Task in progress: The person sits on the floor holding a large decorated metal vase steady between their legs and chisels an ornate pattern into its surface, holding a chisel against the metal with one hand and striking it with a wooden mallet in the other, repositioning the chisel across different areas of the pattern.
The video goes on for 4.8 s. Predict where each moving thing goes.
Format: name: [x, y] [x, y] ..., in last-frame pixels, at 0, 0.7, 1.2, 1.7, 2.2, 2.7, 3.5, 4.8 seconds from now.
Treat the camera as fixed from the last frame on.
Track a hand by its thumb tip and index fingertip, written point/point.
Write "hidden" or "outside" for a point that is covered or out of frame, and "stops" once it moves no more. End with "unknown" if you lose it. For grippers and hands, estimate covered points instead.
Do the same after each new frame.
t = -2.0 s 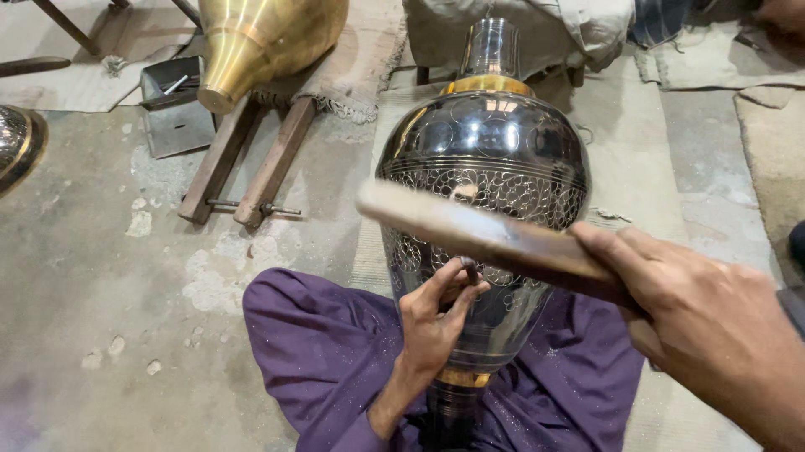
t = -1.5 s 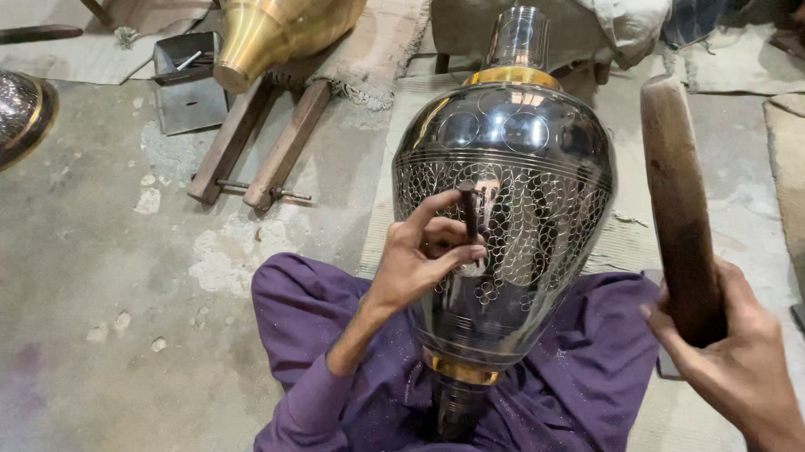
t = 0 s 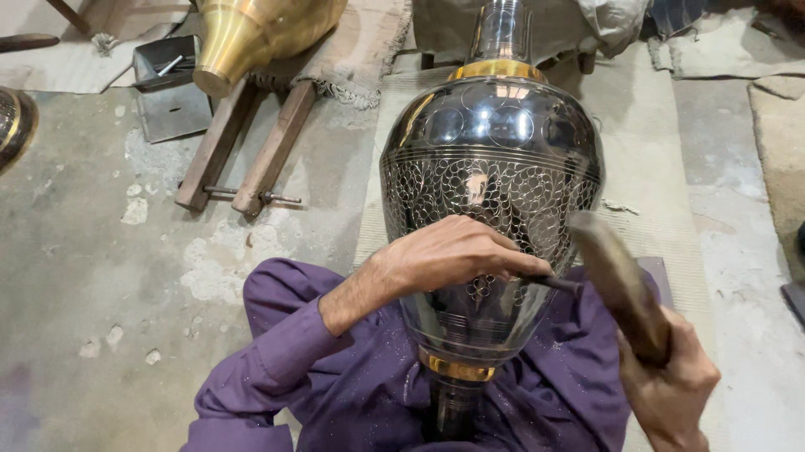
flat wooden mallet: [620, 288] [737, 227] [624, 224] [527, 154] [512, 183] [617, 202] [646, 319] [659, 346]
small dark metal chisel: [543, 280] [524, 251] [487, 229] [473, 236] [483, 234] [517, 245] [539, 279] [552, 296]
left hand: [507, 271]/[556, 264] [500, 264]/[533, 232] [490, 254]/[493, 215] [485, 257]/[475, 220] [486, 260]/[478, 219] [498, 269]/[517, 231] [505, 277]/[552, 262] [514, 289]/[561, 280]
right hand: [618, 327]/[652, 323] [640, 296]/[680, 280] [639, 298]/[668, 256] [635, 244]/[625, 149] [635, 245]/[611, 170] [647, 278]/[676, 215] [617, 344]/[647, 327] [601, 350]/[627, 345]

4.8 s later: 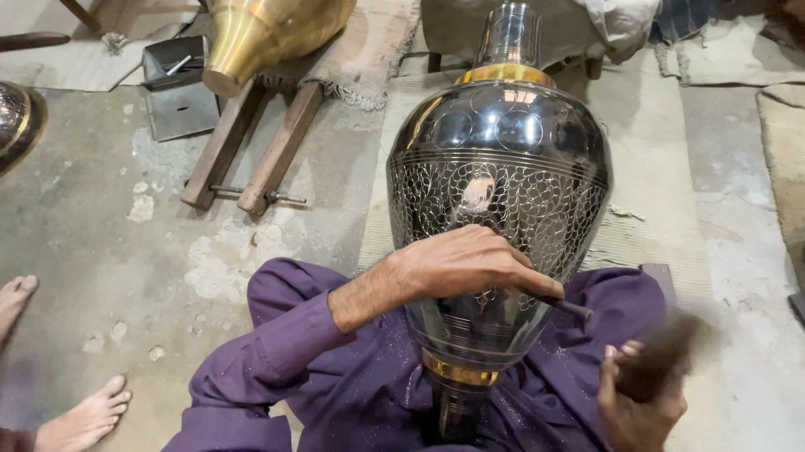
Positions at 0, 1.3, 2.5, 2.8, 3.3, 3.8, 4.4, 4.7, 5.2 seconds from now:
flat wooden mallet: [663, 354] [679, 261] [716, 307] [750, 251] [628, 217] [624, 214] [779, 281] [695, 155] [617, 177]
small dark metal chisel: [556, 301] [542, 255] [552, 264] [542, 251] [499, 292] [504, 258] [509, 222] [513, 225] [523, 232]
left hand: [518, 294]/[566, 286] [516, 270]/[552, 234] [515, 260]/[564, 244] [511, 262]/[550, 236] [487, 344]/[511, 301] outside/[510, 439] [499, 249]/[510, 204] [501, 252]/[514, 209] [508, 255]/[525, 214]
right hand: [604, 356]/[631, 352] [648, 316]/[690, 289] [644, 331]/[677, 317] [657, 318]/[682, 272] [669, 297]/[683, 232] [660, 291]/[677, 228] [716, 286]/[754, 264] [660, 271]/[723, 202] [666, 278]/[657, 192]

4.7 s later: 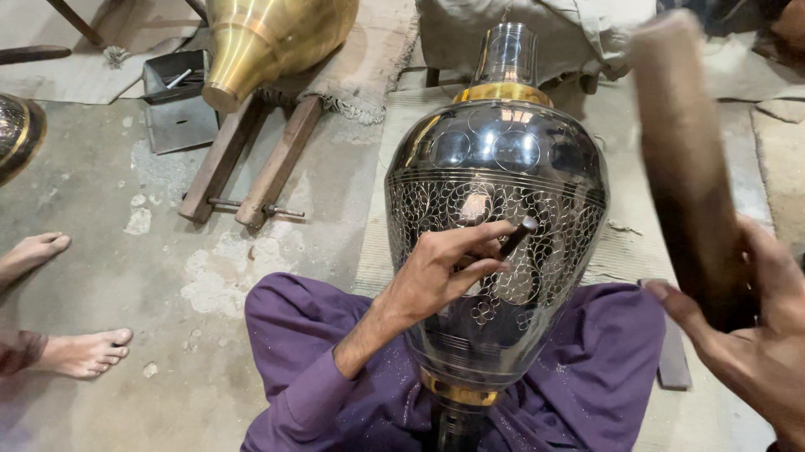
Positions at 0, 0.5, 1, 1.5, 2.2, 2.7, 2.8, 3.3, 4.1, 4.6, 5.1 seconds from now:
flat wooden mallet: [692, 173] [615, 194] [633, 246] [707, 298] [636, 232] [619, 228] [596, 232] [602, 206] [645, 221] [665, 230] [682, 227]
small dark metal chisel: [512, 241] [521, 248] [540, 263] [550, 277] [519, 246] [517, 249] [510, 246] [509, 243] [381, 190] [384, 185] [372, 186]
black engraved metal vase with gold bands: [492, 227] [492, 227] [492, 227] [492, 227] [492, 227] [492, 227] [492, 227] [492, 227] [497, 237] stops
left hand: [500, 267]/[512, 225] [507, 271]/[524, 230] [511, 281]/[546, 247] [505, 277]/[549, 258] [504, 269]/[522, 229] [502, 273]/[517, 232] [499, 270]/[513, 228] [495, 268]/[508, 229] [383, 168]/[403, 171] [401, 182]/[427, 188] [383, 172]/[399, 175]
right hand: [659, 288]/[721, 220] [666, 295]/[655, 210] [678, 321]/[692, 249] [662, 326]/[682, 294] [673, 295]/[695, 226] [678, 279]/[695, 208] [671, 284]/[661, 212] [661, 279]/[642, 207] [623, 273]/[620, 228] [624, 287]/[620, 243] [649, 253]/[666, 228]

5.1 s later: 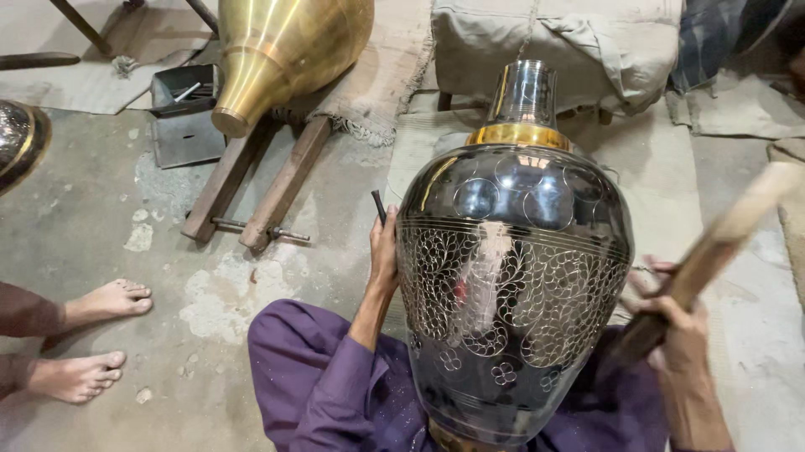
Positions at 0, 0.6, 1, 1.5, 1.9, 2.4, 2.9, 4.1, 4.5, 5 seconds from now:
flat wooden mallet: [699, 270] [727, 365] [664, 324] [695, 277] [680, 276] [758, 343] [733, 368] [558, 208] [499, 189] [475, 200]
small dark metal chisel: [380, 210] [410, 242] [489, 230] [527, 260] [554, 282] [566, 306] [567, 311] [492, 253] [473, 260] [455, 258]
left hand: [391, 196]/[407, 198] [416, 247]/[419, 230] [487, 261]/[485, 201] [505, 286]/[532, 239] [523, 298]/[569, 271] [516, 293]/[570, 288] [510, 284]/[569, 292] [495, 275]/[489, 240] [488, 279]/[473, 248] [482, 276]/[455, 246]
right hand: [664, 294]/[681, 269] [638, 363]/[671, 340] [622, 359]/[634, 350] [659, 368]/[688, 329] [658, 362]/[704, 311] [685, 362]/[747, 339] [672, 363]/[708, 344] [700, 245]/[630, 170] [628, 221]/[565, 166] [606, 212]/[532, 162]

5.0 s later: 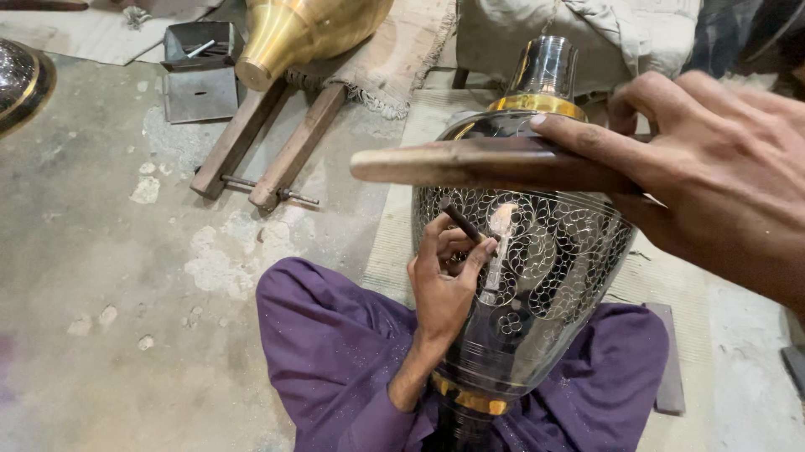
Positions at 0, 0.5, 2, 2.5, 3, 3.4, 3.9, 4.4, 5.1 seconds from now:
flat wooden mallet: [493, 164] [435, 153] [698, 264] [696, 141] [573, 203] [563, 168] [472, 165] [542, 152] [441, 185]
small dark metal chisel: [464, 226] [462, 226] [541, 260] [512, 228] [509, 236] [488, 225] [459, 238] [469, 227] [462, 238]
left hand: [489, 245]/[465, 215] [489, 244]/[463, 215] [508, 274]/[535, 251] [499, 257]/[512, 216] [500, 258]/[512, 222] [494, 254]/[488, 217] [483, 252]/[457, 225] [488, 247]/[466, 213] [486, 251]/[466, 233]
right hand: [618, 181]/[553, 128] [581, 165]/[524, 125] [685, 273]/[695, 227] [681, 237]/[709, 185] [695, 226]/[659, 155] [665, 205]/[615, 139] [620, 180]/[544, 135] [671, 166]/[607, 121] [567, 167]/[501, 123]

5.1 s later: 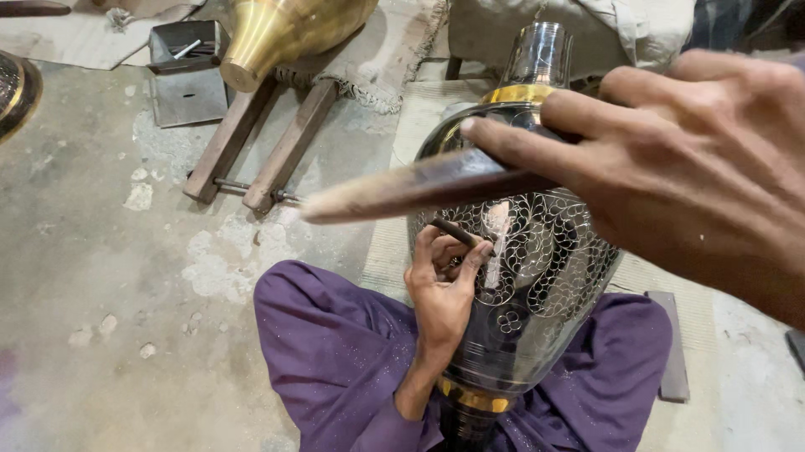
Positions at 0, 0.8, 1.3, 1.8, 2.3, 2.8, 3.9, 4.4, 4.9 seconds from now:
flat wooden mallet: [434, 183] [405, 162] [440, 151] [519, 119] [609, 201] [655, 265] [617, 180] [656, 181] [576, 151]
small dark metal chisel: [459, 235] [460, 230] [467, 218] [484, 212] [541, 232] [551, 256] [494, 204] [524, 206] [499, 201]
left hand: [484, 246]/[464, 229] [487, 239]/[460, 218] [493, 239]/[469, 205] [499, 237]/[485, 200] [513, 255]/[544, 222] [508, 265]/[542, 248] [502, 236]/[496, 192] [508, 235]/[524, 187] [499, 230]/[498, 190]
right hand: [563, 160]/[493, 118] [566, 148]/[499, 103] [590, 159]/[531, 101] [669, 169]/[603, 110] [709, 252]/[675, 186] [700, 286]/[696, 261] [746, 212]/[678, 139] [752, 248]/[719, 177] [718, 176]/[666, 103]

